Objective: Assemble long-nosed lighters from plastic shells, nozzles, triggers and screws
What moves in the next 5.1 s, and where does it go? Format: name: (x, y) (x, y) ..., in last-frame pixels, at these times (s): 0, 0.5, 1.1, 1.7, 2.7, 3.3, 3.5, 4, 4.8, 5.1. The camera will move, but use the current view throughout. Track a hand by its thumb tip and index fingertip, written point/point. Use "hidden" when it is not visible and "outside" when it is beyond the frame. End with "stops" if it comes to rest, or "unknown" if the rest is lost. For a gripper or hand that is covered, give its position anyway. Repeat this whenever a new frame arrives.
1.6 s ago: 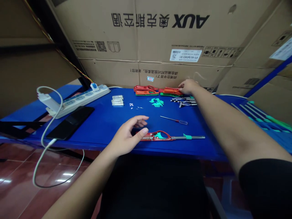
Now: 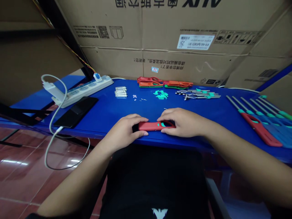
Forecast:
red lighter body with metal nozzle and green trigger: (167, 128) (167, 128) (168, 130) (170, 130) (173, 133) stops
red plastic shell cover: (156, 126) (156, 126) (158, 128) (159, 129) (160, 129) (161, 129) (161, 128) (161, 129) (160, 131) (159, 131)
left hand: (149, 134)/(150, 121) (149, 133)/(151, 122) (149, 133)/(153, 124) (154, 134)/(159, 125) (155, 135)/(158, 126) (155, 134)/(159, 126) (156, 134)/(159, 126) (156, 136)/(158, 127) stops
right hand: (163, 131)/(157, 125) (162, 131)/(157, 124) (164, 132)/(160, 127) (167, 134)/(160, 121) (179, 135)/(176, 130) (179, 134)/(173, 129) (176, 134)/(171, 127) (174, 135)/(171, 128) (172, 137)/(169, 132) (172, 136)/(170, 132)

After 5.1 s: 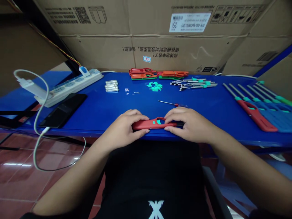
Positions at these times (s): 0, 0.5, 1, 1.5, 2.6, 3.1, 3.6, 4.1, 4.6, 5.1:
red lighter body with metal nozzle and green trigger: (165, 127) (165, 126) (166, 126) (168, 126) stops
left hand: (149, 130)/(151, 120) (148, 131)/(150, 123) (146, 131)/(149, 122) (145, 132)/(149, 120) (146, 131)/(149, 120) (146, 130)/(149, 119) (147, 132)/(149, 122) (146, 129)/(150, 120) (145, 129)/(149, 119) (158, 129)/(164, 117)
right hand: (167, 129)/(164, 125) (155, 130)/(152, 122) (157, 131)/(152, 122) (160, 130)/(154, 120) (162, 129)/(157, 117) (178, 127)/(176, 125) (177, 126)/(173, 123) (176, 125)/(172, 122) (177, 125)/(171, 123) (179, 125)/(173, 121)

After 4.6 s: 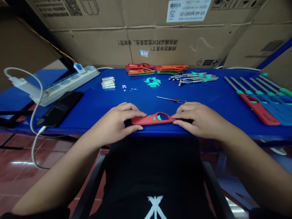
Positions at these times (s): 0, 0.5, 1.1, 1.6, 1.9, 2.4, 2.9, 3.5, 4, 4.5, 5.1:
red plastic shell cover: (152, 119) (153, 119) (154, 118) (155, 117) (155, 118) (155, 117) (155, 117) (142, 95) (131, 99) stops
left hand: (142, 127)/(146, 116) (156, 125)/(162, 113) (157, 123)/(161, 113) (157, 122)/(161, 113) (157, 121)/(162, 114) (156, 122)/(161, 113) (156, 121)/(159, 112) (143, 97)/(144, 92) (153, 118)/(156, 107) (155, 122)/(160, 114) (156, 122)/(160, 114)
right hand: (175, 121)/(170, 120) (177, 121)/(171, 118) (178, 118)/(172, 119) (179, 116)/(172, 119) (179, 117)/(172, 118) (177, 118)/(173, 120) (177, 120)/(173, 121) (177, 121)/(171, 120) stops

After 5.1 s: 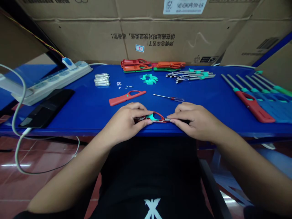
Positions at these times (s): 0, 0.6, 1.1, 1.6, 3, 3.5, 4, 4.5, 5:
left hand: (152, 121)/(157, 113) (151, 121)/(156, 113) (150, 122)/(153, 123) (150, 123)/(154, 122) (149, 124)/(155, 122) (150, 123)/(154, 122) (149, 123)/(153, 123) (147, 123)/(152, 123) (145, 123)/(149, 122)
right hand: (172, 120)/(165, 120) (169, 119)/(166, 122) (171, 120)/(165, 120) (165, 125)/(159, 124) (163, 125)/(156, 123) (162, 123)/(159, 122) stops

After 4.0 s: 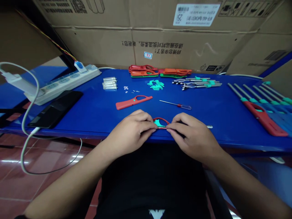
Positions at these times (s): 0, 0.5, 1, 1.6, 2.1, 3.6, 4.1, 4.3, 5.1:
small screwdriver with clear red handle: (176, 104) (176, 104) (176, 104) (176, 104) (176, 104) (185, 124) (182, 125) (182, 124) (186, 126)
left hand: (156, 129)/(160, 129) (154, 129)/(159, 129) (152, 129)/(156, 128) (152, 129)/(157, 129) (151, 129)/(156, 128) (151, 128)/(162, 123) (151, 128)/(161, 123) (151, 128)/(158, 127) (148, 128)/(158, 127)
right hand: (170, 129)/(166, 129) (169, 128)/(167, 129) (170, 129)/(167, 129) (168, 132)/(163, 132) (165, 132)/(162, 129) (193, 127)/(183, 123) (198, 127)/(182, 125) (201, 127)/(182, 126) (198, 133)/(181, 129)

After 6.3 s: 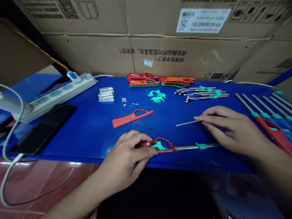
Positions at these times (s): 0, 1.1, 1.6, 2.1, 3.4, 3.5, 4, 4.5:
red lighter body with metal nozzle and green trigger: (171, 148) (173, 133) (173, 133) (173, 133) (170, 132) stops
small screwdriver with clear red handle: (197, 121) (196, 115) stops

